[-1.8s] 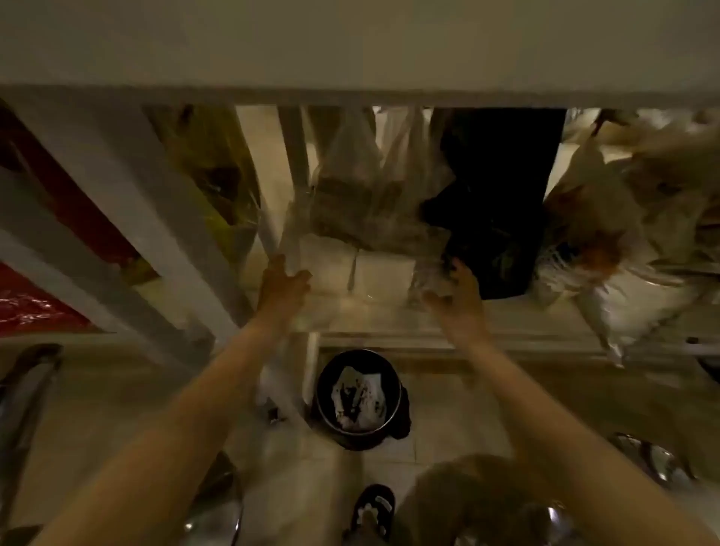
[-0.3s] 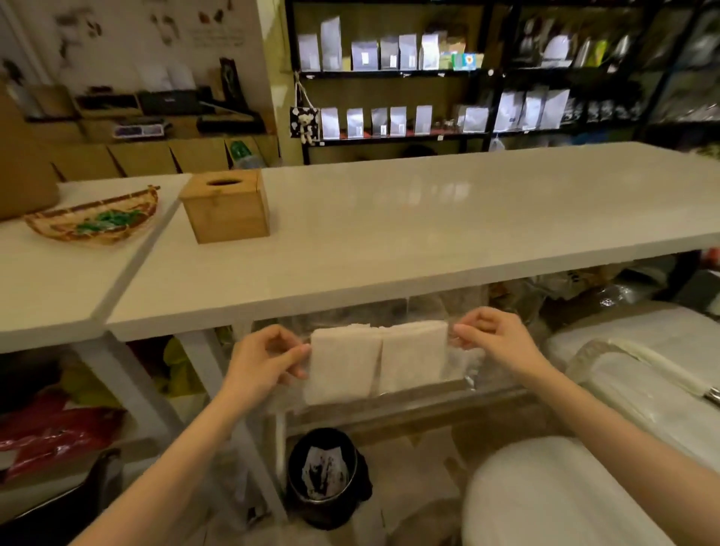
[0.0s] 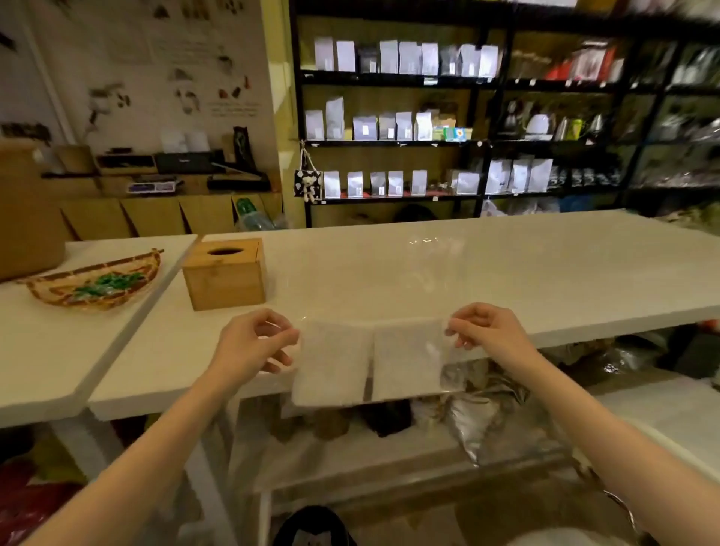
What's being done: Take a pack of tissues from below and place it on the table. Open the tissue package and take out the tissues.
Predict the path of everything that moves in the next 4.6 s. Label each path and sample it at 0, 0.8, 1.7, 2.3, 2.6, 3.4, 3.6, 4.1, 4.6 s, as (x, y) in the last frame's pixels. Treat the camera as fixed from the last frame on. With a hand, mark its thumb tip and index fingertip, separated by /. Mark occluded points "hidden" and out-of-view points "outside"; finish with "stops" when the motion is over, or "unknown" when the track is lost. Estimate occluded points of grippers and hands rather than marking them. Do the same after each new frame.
clear plastic packaging bag: (374, 358) (346, 308) (343, 321) (346, 315) (345, 313) (351, 329) stops
stack of white tissues: (333, 364) (320, 311) (317, 319) (314, 310) (312, 302) (311, 290) stops
stack of white tissues: (407, 360) (380, 313) (378, 320) (377, 313) (374, 306) (365, 293) stops
left hand: (299, 329)/(294, 329) (281, 281)/(285, 282) (358, 250)/(365, 274) (346, 236)/(356, 277) (338, 233)/(338, 279) (346, 307)/(334, 285) (338, 300)/(332, 278) (321, 262)/(320, 239) (229, 278)/(215, 244)
right hand: (452, 323)/(450, 323) (390, 278)/(391, 274) (397, 275)/(394, 275) (401, 249)/(400, 249) (412, 253)/(412, 253) (396, 286)/(386, 279) (376, 294)/(369, 280) (355, 255)/(349, 252) (234, 269)/(239, 235)

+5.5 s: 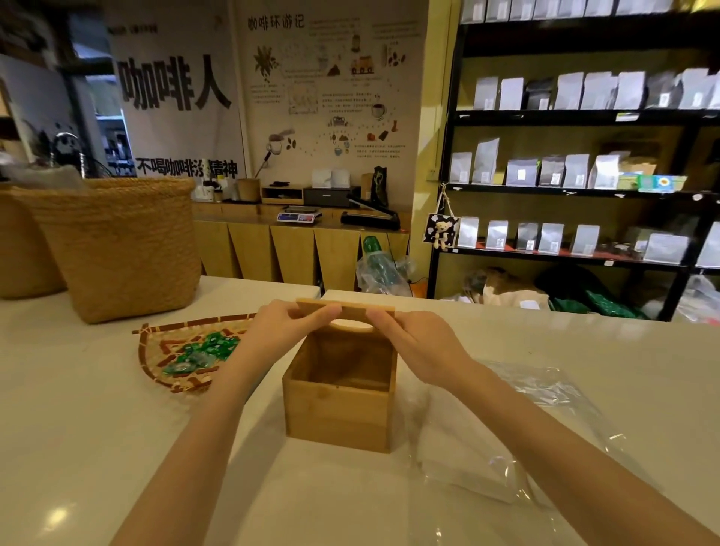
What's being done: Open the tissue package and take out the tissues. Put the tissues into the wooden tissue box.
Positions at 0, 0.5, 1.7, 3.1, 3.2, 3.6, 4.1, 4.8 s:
clear plastic packaging bag: (512, 450) (512, 450) (617, 535) (578, 499) (576, 498) (547, 479) (533, 466) (524, 483)
stack of white tissues: (464, 448) (464, 448) (464, 448) (517, 470) (522, 472) outside outside (497, 417)
left hand: (339, 306)/(331, 319) (341, 301)/(330, 303) outside unknown
right hand: (372, 309)/(376, 343) (378, 304)/(373, 319) (501, 433)/(521, 387) unknown

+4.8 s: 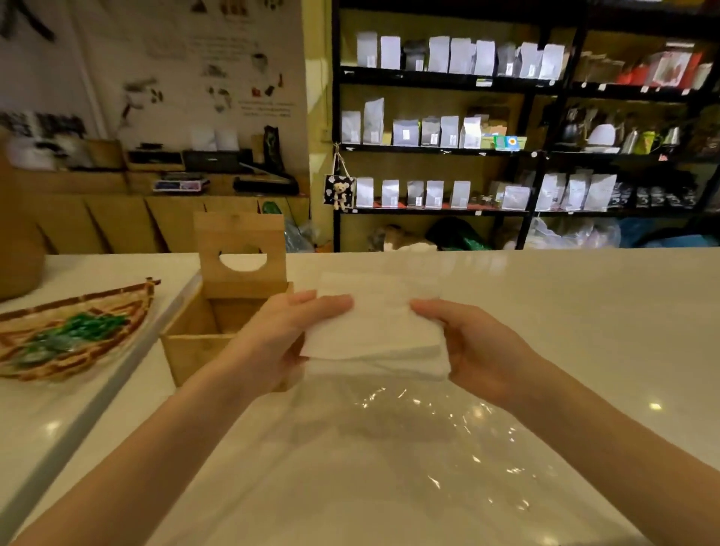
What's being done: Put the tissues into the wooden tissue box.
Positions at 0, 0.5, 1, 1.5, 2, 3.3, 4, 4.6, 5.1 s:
clear plastic packaging bag: (416, 417) (416, 417) (416, 417) (416, 417) (416, 417) (416, 417) (419, 390) (426, 389) (420, 393)
stack of white tissues: (375, 326) (221, 283) (236, 293) (247, 313) (251, 326) (281, 317) stops
left hand: (356, 308)/(358, 311) (213, 258)/(210, 265) (208, 270)/(209, 274) (228, 294)/(220, 300) (215, 312)/(209, 311) (287, 298)/(255, 296) (530, 440)/(538, 381) (493, 342)/(499, 309) (402, 331)/(408, 312)
right hand: (409, 308)/(395, 310) (258, 266)/(256, 271) (271, 274)/(274, 281) (278, 290)/(280, 292) (282, 308)/(289, 297) (304, 290)/(303, 268) (595, 420)/(575, 413) (490, 395)/(478, 348) (466, 376)/(445, 337)

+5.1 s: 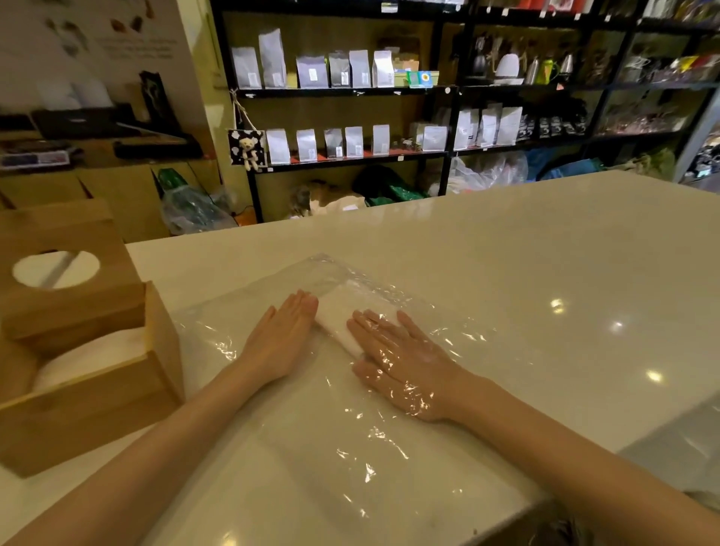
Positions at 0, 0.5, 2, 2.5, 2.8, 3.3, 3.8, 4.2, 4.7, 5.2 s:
clear plastic packaging bag: (343, 366) (345, 377) (319, 349) stops
stack of white tissues: (354, 315) (428, 390) (274, 302) (105, 323) (69, 328) (76, 335) (94, 353) (99, 361) (97, 359) (91, 361)
left hand: (304, 314)/(311, 289) (328, 325)/(337, 297) (246, 283)/(252, 286) (34, 306)/(57, 281) outside/(7, 297) (15, 312)/(7, 337) (36, 331)/(30, 341) (49, 336)/(28, 346) (53, 394)/(52, 346) (41, 403)/(52, 361)
right hand: (366, 364)/(348, 315) (444, 499)/(422, 396) (311, 271)/(291, 278) (145, 281)/(126, 297) (113, 288)/(106, 287) (105, 288)/(107, 291) (119, 310)/(124, 307) (117, 312)/(135, 310) (126, 367)/(150, 328) (150, 346)/(138, 323)

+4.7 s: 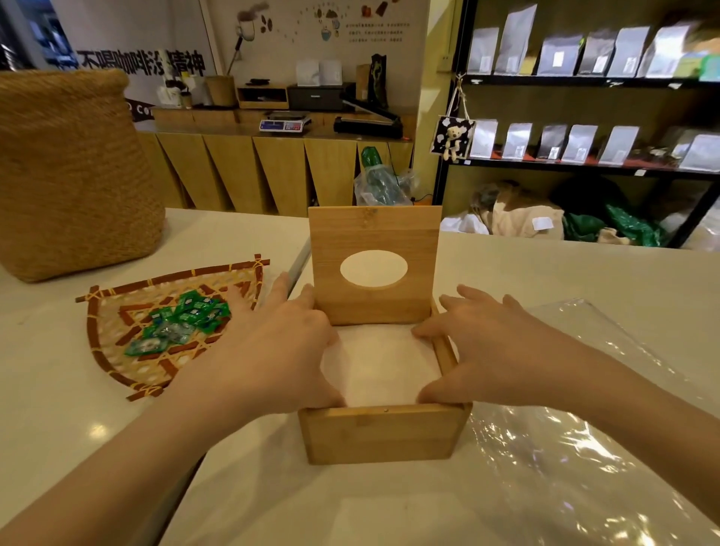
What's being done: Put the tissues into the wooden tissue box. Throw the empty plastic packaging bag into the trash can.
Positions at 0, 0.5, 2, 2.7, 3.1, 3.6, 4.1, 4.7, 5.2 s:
clear plastic packaging bag: (585, 428) (585, 428) (585, 428) (585, 428) (633, 490) (653, 468) (695, 497) (705, 445) outside
stack of white tissues: (379, 366) (374, 367) (375, 341) (375, 341) hidden hidden hidden hidden hidden
left hand: (348, 393)/(340, 333) (329, 390)/(330, 342) (360, 424)/(358, 343) (605, 491)/(529, 386) (646, 521)/(513, 449) (615, 445)/(576, 359) (662, 443)/(578, 371) (648, 353)/(681, 348) outside/(547, 96)
right hand: (415, 396)/(424, 349) (434, 377)/(446, 358) (423, 401)/(402, 370) (588, 386)/(547, 315) outside outside outside outside outside

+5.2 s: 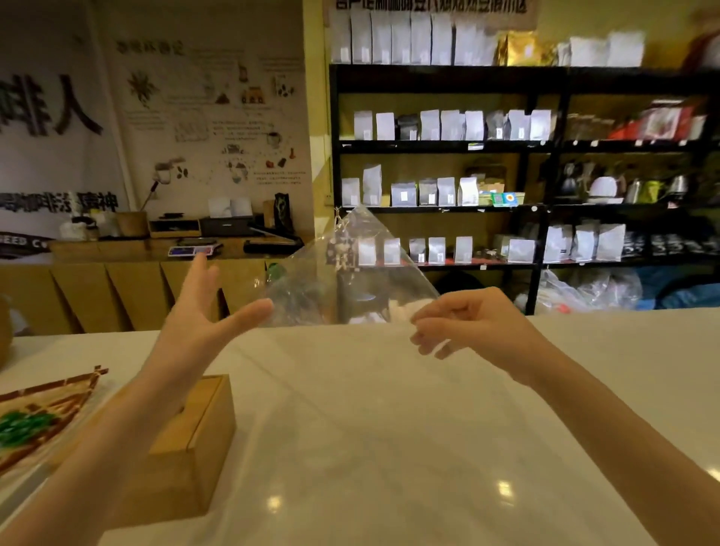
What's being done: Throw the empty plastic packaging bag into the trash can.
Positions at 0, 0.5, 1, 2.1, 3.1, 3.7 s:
clear plastic packaging bag: (354, 310) (363, 383) (353, 393) hidden outside outside
left hand: (287, 311)/(216, 247) (306, 379)/(324, 346) (293, 328)/(308, 308) unknown
right hand: (416, 323)/(408, 322) (421, 340)/(404, 341) (410, 339)/(397, 323) outside outside outside

